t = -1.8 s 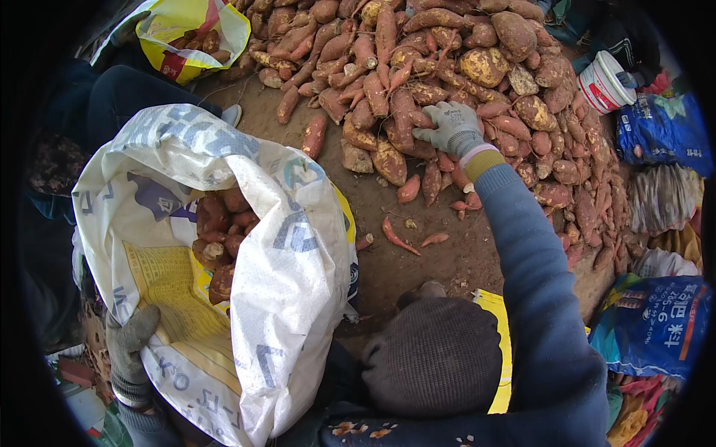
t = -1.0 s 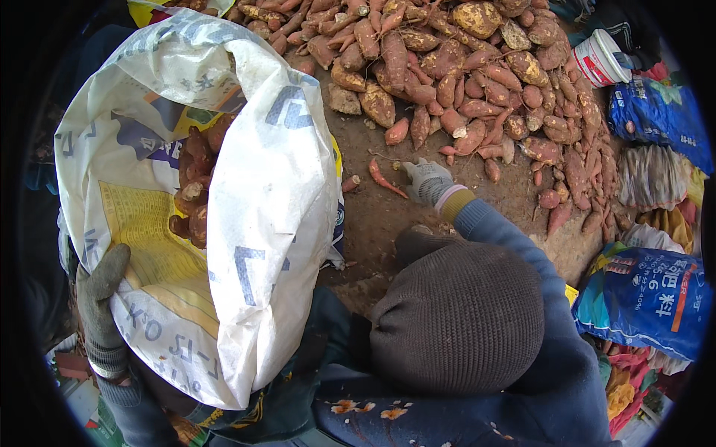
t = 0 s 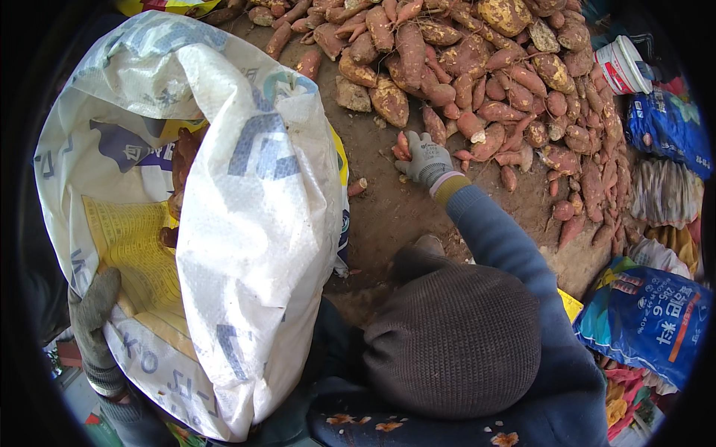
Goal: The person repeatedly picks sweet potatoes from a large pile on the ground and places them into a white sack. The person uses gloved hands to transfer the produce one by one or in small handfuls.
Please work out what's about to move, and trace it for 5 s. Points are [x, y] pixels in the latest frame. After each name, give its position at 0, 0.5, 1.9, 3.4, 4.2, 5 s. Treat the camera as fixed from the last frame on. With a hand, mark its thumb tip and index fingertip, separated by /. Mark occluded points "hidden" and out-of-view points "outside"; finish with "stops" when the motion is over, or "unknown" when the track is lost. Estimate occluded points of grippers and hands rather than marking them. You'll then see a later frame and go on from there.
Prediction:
white woven sack: [192, 223] [194, 223] [201, 219] [203, 211] [198, 217] [196, 211]
handful of small slender red sweet potatoes: [403, 148] [447, 110] [464, 81] hidden hidden hidden
small tapered sweet potato: [434, 125] [434, 125] [434, 125] [434, 125] [410, 121] outside
left hand: [111, 298]/[110, 275] [105, 272]/[112, 242] [108, 266]/[111, 234] [102, 305]/[91, 270] [107, 307]/[95, 271] [107, 264]/[116, 236]
right hand: [399, 166]/[411, 139] [443, 86]/[445, 83] [440, 98]/[460, 73] [415, 157]/[441, 139] [401, 142]/[422, 133] outside

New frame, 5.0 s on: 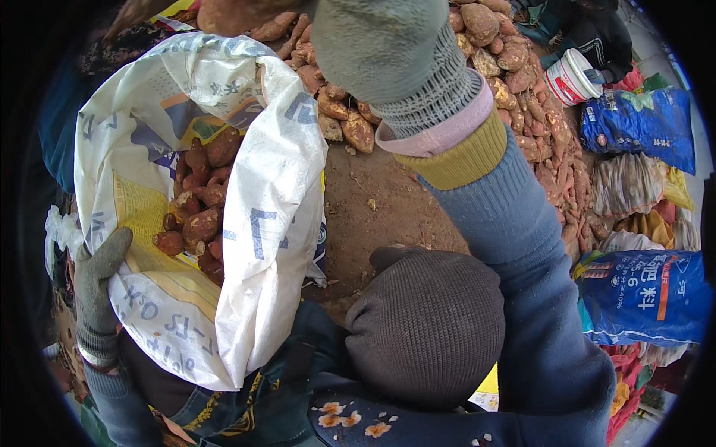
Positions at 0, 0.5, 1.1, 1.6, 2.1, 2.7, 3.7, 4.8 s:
white woven sack: [201, 207] [199, 207] [194, 222] [195, 223] [203, 216] [199, 209] stops
small tapered sweet potato: [241, 13] [178, 213] hidden hidden hidden hidden hidden hidden
large yellow-patched sweet potato: [358, 133] [358, 133] [356, 131] [371, 164] [260, 38] [204, 165] stops
broken sweet potato with a pale cut face: [330, 127] [330, 127] [330, 127] [330, 127] [330, 127] [330, 127] [319, 128] [380, 62]
small round sweet potato: hidden hidden hidden hidden [346, 161] [339, 177] hidden hidden
left hand: [118, 238]/[126, 220] [106, 252]/[117, 237] [109, 281]/[105, 250] [98, 258]/[101, 241] [117, 234]/[126, 215] [112, 247]/[119, 226] stops
right hand: [300, 17]/[284, 1] [366, 150]/[389, 143] [346, 154]/[377, 136] [390, 159]/[367, 165] [329, 53]/[315, 24] [339, 186]/[347, 163] [303, 141]/[339, 108] [420, 66]/[387, 56]

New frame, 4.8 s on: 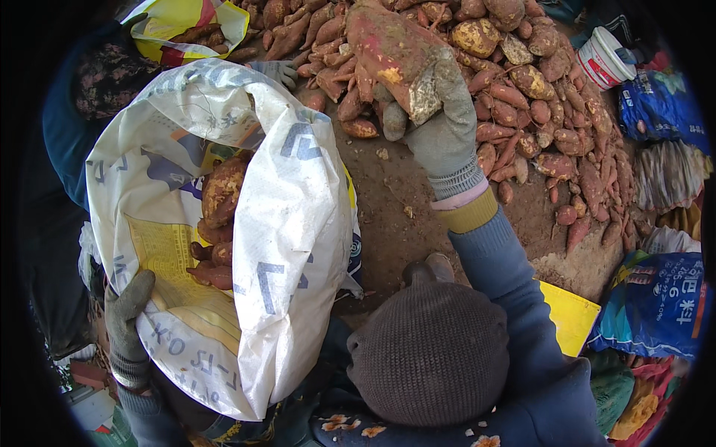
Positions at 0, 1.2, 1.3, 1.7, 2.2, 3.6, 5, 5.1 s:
broken sweet potato with a pale cut face: [397, 61] [247, 227] stops
oblong yellow-brown sweet potato: [360, 129] [403, 26] [383, 4] [191, 225] [191, 225] hidden hidden hidden
long thick reddish sweet potato: [399, 102] [399, 102] [399, 102] [399, 102] [404, 101] [214, 167] stops
handful of one plump and several small red sweet potatoes: [481, 163] [481, 163] [481, 163] [481, 163] [481, 163] [481, 163] [229, 40] [185, 122]
left hand: [137, 283]/[146, 260] [169, 296]/[159, 267] [161, 284]/[163, 267] [147, 277]/[153, 259] [143, 281]/[150, 250] [131, 296]/[136, 271] [154, 268]/[166, 256] [155, 270]/[167, 260]
right hand: [441, 64]/[401, 55] [432, 57]/[429, 31] [411, 40]/outside [376, 51]/[385, 40] [389, 121]/[417, 106] [413, 194]/[426, 179] outside [185, 34]/[181, 29]

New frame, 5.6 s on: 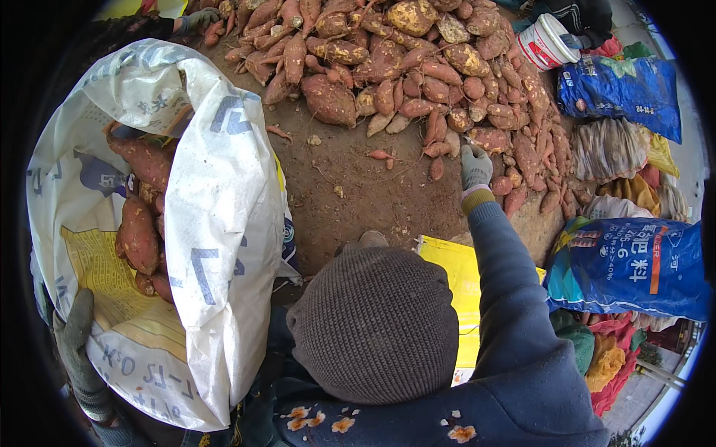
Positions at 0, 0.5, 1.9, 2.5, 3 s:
handful of short reddish sweet potatoes: [437, 168] [434, 165] [388, 45] [163, 277] hidden
left hand: [86, 314]/[82, 285] [82, 328]/[72, 294] [91, 292]/[96, 264] [86, 293]/[93, 265] [92, 333]/[75, 294]
right hand: [457, 141]/[465, 143] [423, 172]/[442, 160] [386, 43]/[391, 6] [395, 31]/[372, 14] [419, 129]/[449, 123]

